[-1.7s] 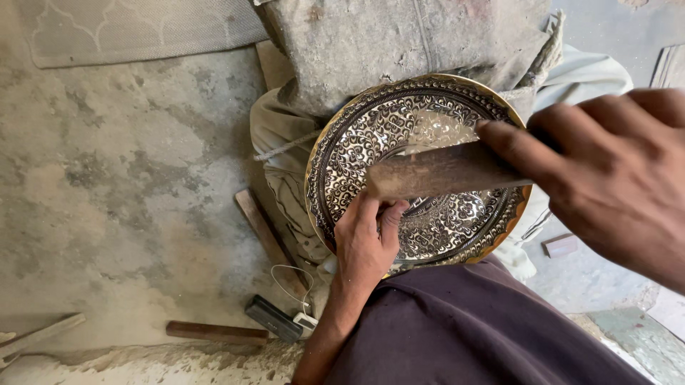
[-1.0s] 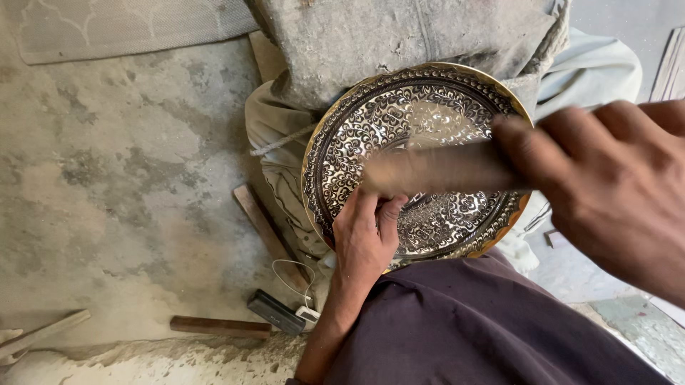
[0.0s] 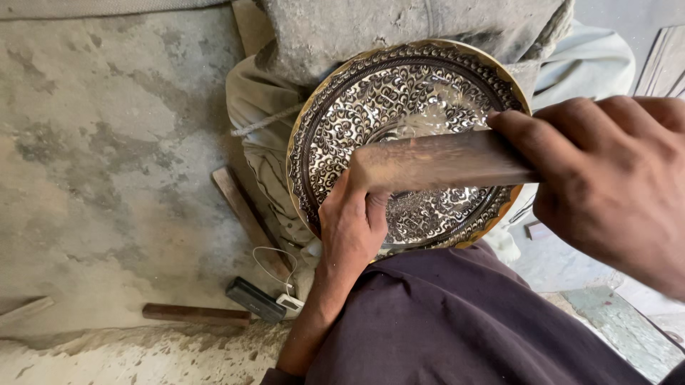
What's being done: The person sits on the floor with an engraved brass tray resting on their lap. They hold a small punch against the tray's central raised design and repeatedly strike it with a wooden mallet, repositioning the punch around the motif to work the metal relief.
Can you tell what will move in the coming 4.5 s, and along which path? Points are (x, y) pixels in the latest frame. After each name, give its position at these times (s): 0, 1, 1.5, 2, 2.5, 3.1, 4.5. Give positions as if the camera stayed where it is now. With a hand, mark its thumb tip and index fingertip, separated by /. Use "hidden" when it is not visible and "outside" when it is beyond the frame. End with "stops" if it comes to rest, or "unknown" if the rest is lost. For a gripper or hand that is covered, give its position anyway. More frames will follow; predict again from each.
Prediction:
wooden mallet stick: (449, 160) (513, 82) (455, 137) (469, 127) (531, 61) (458, 128) (484, 123)
small metal punch: (377, 176) (378, 168) (379, 174) (375, 163) (378, 162) (381, 170) (364, 159)
left hand: (392, 181)/(379, 174) (397, 182)/(381, 170) (395, 179)/(379, 165) (393, 176)/(380, 156) (392, 177)/(378, 159) (392, 175)/(381, 154) (383, 171)/(368, 158)
right hand: (538, 159)/(506, 109) (530, 135)/(523, 73) (559, 133)/(515, 98) (561, 126)/(522, 93) (510, 117)/(488, 79) (537, 113)/(506, 87) (572, 140)/(548, 100)

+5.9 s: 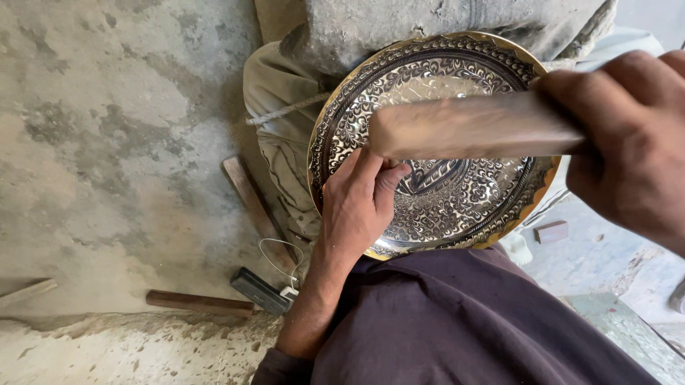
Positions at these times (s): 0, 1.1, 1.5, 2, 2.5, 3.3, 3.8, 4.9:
wooden mallet stick: (478, 126) (483, 123) (567, 65) (476, 132) (471, 142) (490, 150) (500, 111) (642, 72)
small metal punch: (391, 163) (391, 161) (390, 152) hidden hidden (393, 164) (391, 156) (407, 145)
left hand: (406, 165)/(394, 145) (407, 164)/(395, 150) (404, 163)/(392, 148) (403, 165)/(391, 142) (404, 166)/(393, 144) (402, 170)/(394, 149) (406, 169)/(394, 149) (411, 165)/(407, 130)
right hand: (578, 132)/(553, 90) (572, 126)/(547, 78) (570, 134)/(551, 87) (555, 141)/(538, 88) (565, 146)/(551, 104) (580, 152)/(549, 107) (593, 140)/(562, 78) (569, 134)/(571, 84)

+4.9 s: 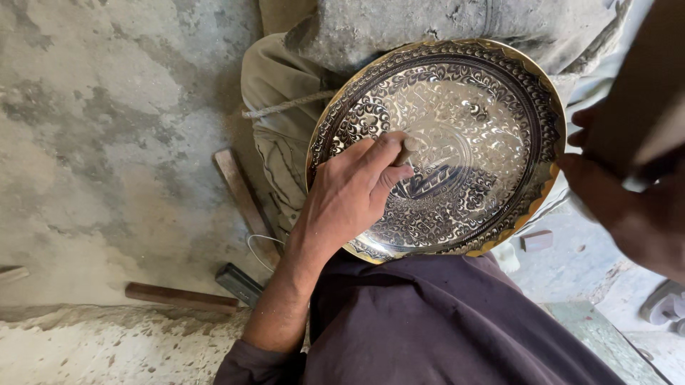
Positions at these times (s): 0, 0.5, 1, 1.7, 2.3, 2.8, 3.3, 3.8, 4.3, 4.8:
wooden mallet stick: (642, 91) (587, 70) (505, 124) (528, 129) (542, 79) (514, 90) (545, 63) (512, 119) (623, 69) (636, 73)
small metal punch: (407, 149) (407, 146) (410, 145) (394, 135) (392, 134) (396, 135) (400, 137) (403, 143) (408, 138) (408, 136)
left hand: (409, 169)/(407, 134) (409, 168)/(406, 138) (411, 167)/(408, 134) (408, 157)/(401, 129) (404, 152)/(393, 128) (407, 154)/(396, 130) (408, 158)/(401, 126) (411, 160)/(405, 126) stops
right hand: (567, 148)/(572, 98) (565, 147)/(593, 85) (587, 145)/(581, 89) (612, 158)/(580, 98) (604, 123)/(569, 65) (609, 112)/(567, 63) (587, 129)/(551, 80) (591, 143)/(573, 72) (580, 126)/(562, 85) (588, 135)/(587, 77)

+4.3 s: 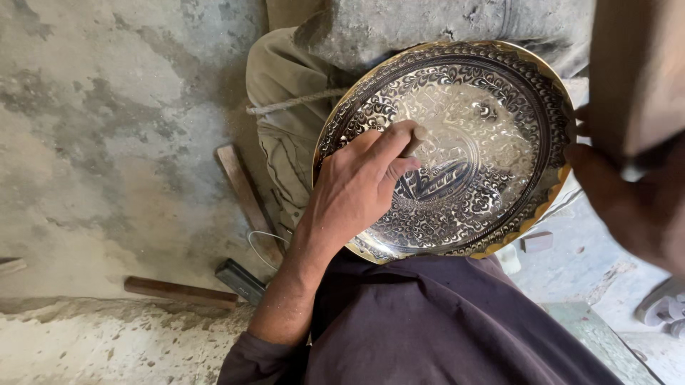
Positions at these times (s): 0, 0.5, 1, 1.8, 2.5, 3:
wooden mallet stick: (639, 75) (652, 79) (647, 76) (535, 105) (586, 58) (600, 42)
small metal punch: (415, 139) (416, 137) (414, 134) (415, 131) (390, 120) (387, 114)
left hand: (415, 162)/(416, 125) (415, 159)/(413, 121) (416, 157)/(415, 120) (418, 153)/(415, 117) (409, 134)/(392, 116) (406, 131)/(388, 112)
right hand: (591, 131)/(576, 90) (598, 140)/(601, 82) (615, 138)/(584, 91) (628, 153)/(608, 94) (625, 126)/(622, 68) (621, 92)/(573, 37)

